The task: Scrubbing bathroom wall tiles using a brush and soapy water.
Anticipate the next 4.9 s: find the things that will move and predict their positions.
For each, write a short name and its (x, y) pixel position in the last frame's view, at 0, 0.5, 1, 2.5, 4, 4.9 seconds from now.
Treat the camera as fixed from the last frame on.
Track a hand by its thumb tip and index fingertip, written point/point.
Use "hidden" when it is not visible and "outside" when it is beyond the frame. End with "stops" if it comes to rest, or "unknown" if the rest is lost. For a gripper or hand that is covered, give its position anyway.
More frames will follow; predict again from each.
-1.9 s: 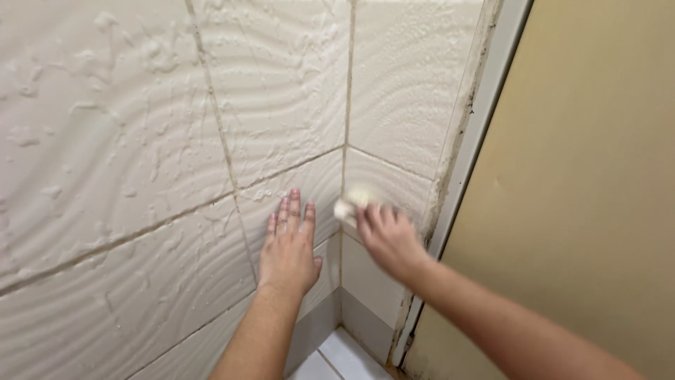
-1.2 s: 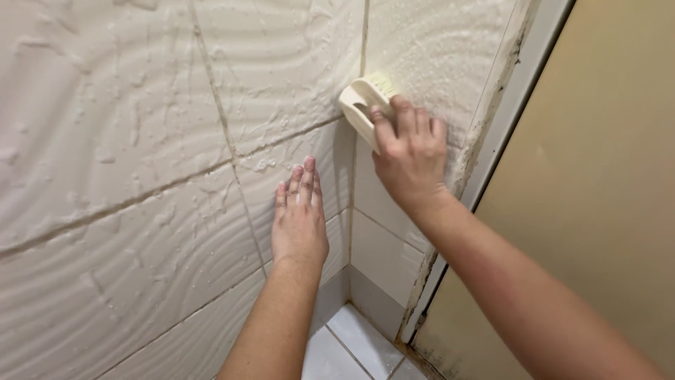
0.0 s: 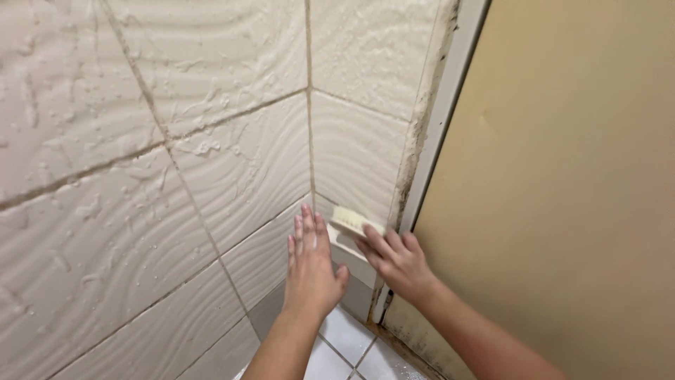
cream scrub brush with loop handle: (351, 232) (408, 173) outside (331, 123) (340, 260) (326, 214)
left hand: (341, 265)/(316, 210) (440, 209)/(387, 191) (500, 27)/(428, 18) (292, 197)/(273, 149) (334, 316)/(312, 269) (320, 328)/(296, 287)
right hand: (375, 239)/(355, 227) (396, 206)/(444, 177) (477, 48)/outside (348, 174)/(334, 140) (355, 276)/(347, 262) (341, 231)/(326, 222)

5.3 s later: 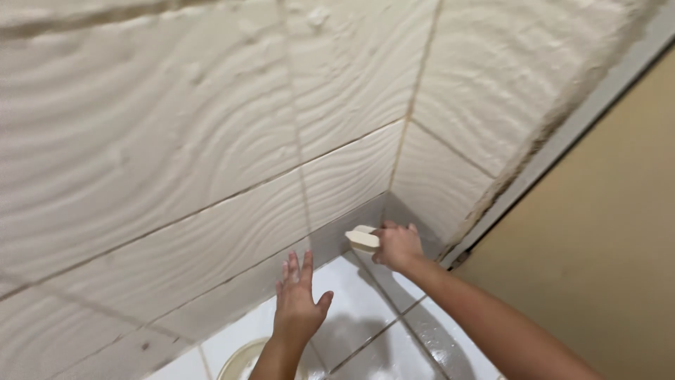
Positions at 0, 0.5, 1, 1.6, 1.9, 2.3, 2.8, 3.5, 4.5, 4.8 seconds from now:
cream scrub brush with loop handle: (366, 239) outside outside (350, 151) (310, 174) (310, 148) (311, 46) (370, 147) (385, 143) (319, 120)
translucent yellowish plastic water dipper: (251, 367) outside outside (281, 366) stops
left hand: (330, 296)/(306, 250) outside/(242, 361) outside/(262, 351) (250, 200)/(249, 138) (257, 176)/(259, 101) (242, 167)/(255, 89) (250, 182)/(249, 97) (234, 183)/(244, 112) (239, 193)/(269, 125) (247, 189)/(277, 126)
right hand: (379, 257)/(374, 239) outside/(270, 372) outside/(283, 374) (311, 168)/(381, 151) (276, 189)/(354, 158) (281, 163)/(368, 130) (284, 83)/(384, 23) (354, 131)/(424, 129) (359, 152)/(403, 140) (294, 153)/(357, 135)

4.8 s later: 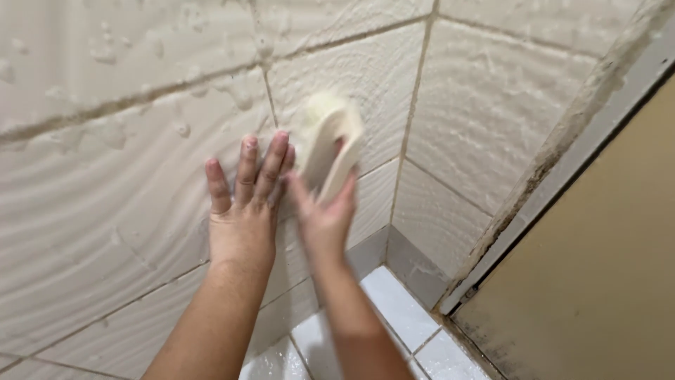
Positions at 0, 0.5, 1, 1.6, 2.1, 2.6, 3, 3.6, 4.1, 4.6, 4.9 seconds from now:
cream scrub brush with loop handle: (328, 142) (356, 188) (374, 209) (331, 243) (340, 230) (365, 210) (370, 221) (377, 181) (356, 215) (297, 143) (217, 145)
left hand: (259, 209)/(289, 148) (271, 218)/(298, 157) (250, 248)/(291, 204) (258, 261)/(288, 215) (267, 262)/(297, 219) (270, 260)/(300, 218) (281, 257)/(313, 215) (282, 265)/(309, 221) (211, 289)/(223, 242) (197, 300)/(197, 249) (145, 328)/(102, 281)
right hand: (305, 174)/(364, 156) (331, 209)/(371, 200) (348, 211)/(381, 211) (315, 240)/(351, 236) (322, 230)/(359, 227) (338, 217)/(368, 205) (350, 230)/(369, 209) (360, 182)/(412, 167) (327, 222)/(361, 209) (247, 185)/(296, 160) (210, 179)/(252, 142)

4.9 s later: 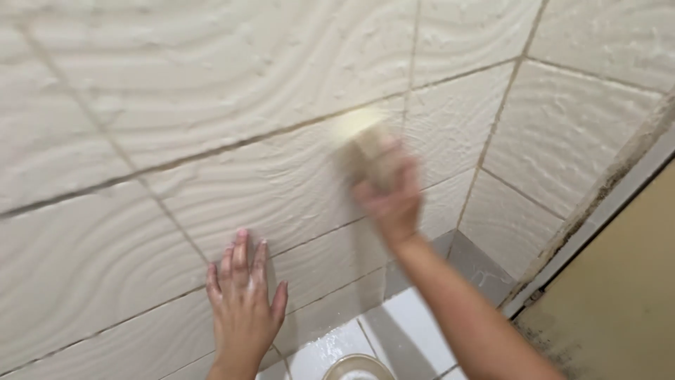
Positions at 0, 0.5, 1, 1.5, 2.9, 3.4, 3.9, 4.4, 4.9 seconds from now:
cream scrub brush with loop handle: (366, 146) (251, 208) (226, 161) (375, 146) (413, 202) (453, 160) (456, 164) (439, 153) (450, 108)
left hand: (284, 286)/(263, 244) (203, 305)/(144, 288) (202, 306)/(151, 282) (253, 305)/(189, 270) (285, 318)/(271, 278) (336, 217)/(348, 173) (373, 165)/(390, 114) (376, 175)/(397, 123) (383, 170)/(418, 117)
right hand: (357, 171)/(393, 145) (273, 220)/(249, 199) (230, 211)/(220, 176) (324, 185)/(376, 164) (385, 202)/(434, 201) (429, 153)/(465, 150) (435, 160)/(469, 159) (422, 158)/(460, 142) (429, 123)/(468, 107)

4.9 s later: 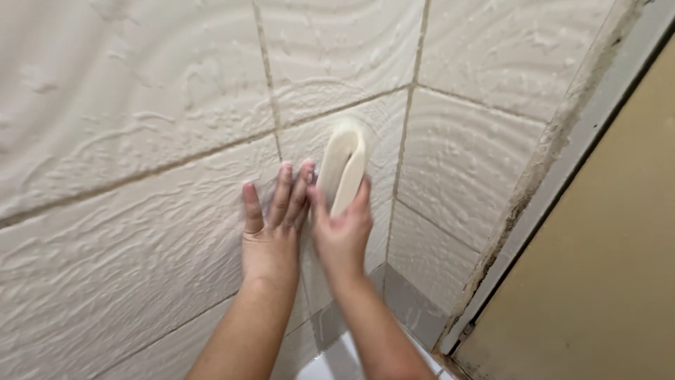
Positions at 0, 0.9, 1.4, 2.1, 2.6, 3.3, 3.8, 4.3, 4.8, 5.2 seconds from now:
cream scrub brush with loop handle: (344, 167) (371, 269) (376, 252) (376, 277) (373, 298) (319, 334) (319, 317) (318, 308) (319, 267) (320, 342)
left hand: (286, 231)/(314, 176) (285, 298)/(292, 252) (286, 306)/(309, 266) (318, 303)/(347, 265) (319, 311)/(350, 276) (280, 350)/(306, 314) (263, 363)/(288, 326) (246, 367)/(259, 327) (269, 329)/(267, 292) (291, 341)/(310, 300)
right hand: (323, 184)/(364, 164) (346, 275)/(373, 266) (350, 262)/(382, 256) (357, 287)/(385, 278) (363, 301)/(385, 294) (322, 323)/(327, 330) (300, 330)/(330, 326) (301, 322)/(336, 316) (301, 287)/(341, 271) (306, 333)/(324, 338)

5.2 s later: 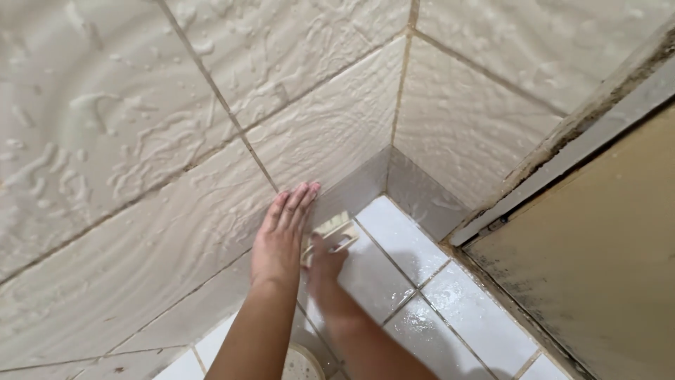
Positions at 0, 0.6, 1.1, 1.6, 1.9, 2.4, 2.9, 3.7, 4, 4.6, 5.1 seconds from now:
cream scrub brush with loop handle: (331, 236) (340, 238) (242, 329) (288, 372) (290, 352) (449, 85) (436, 87) (396, 193) (393, 195) (408, 216) (417, 192)
translucent yellowish plastic water dipper: (301, 366) (301, 366) (301, 366) outside outside (363, 278) (370, 266) (360, 248) (359, 250) (354, 248) (361, 254)
left hand: (295, 240)/(314, 192) (295, 283)/(290, 240) (248, 372)/(225, 332) outside/(248, 355) (255, 375)/(267, 337) (333, 303)/(318, 255) (332, 300)/(325, 253) (329, 295)/(317, 251) stops
right hand: (314, 229)/(336, 232) (331, 236)/(339, 240) (246, 338)/(253, 317) outside/(289, 351) (312, 376)/(296, 332) (464, 126)/(420, 88) (451, 126)/(431, 108) (400, 209)/(397, 188) (399, 215)/(403, 191) (408, 227)/(413, 204) (430, 202)/(408, 181)

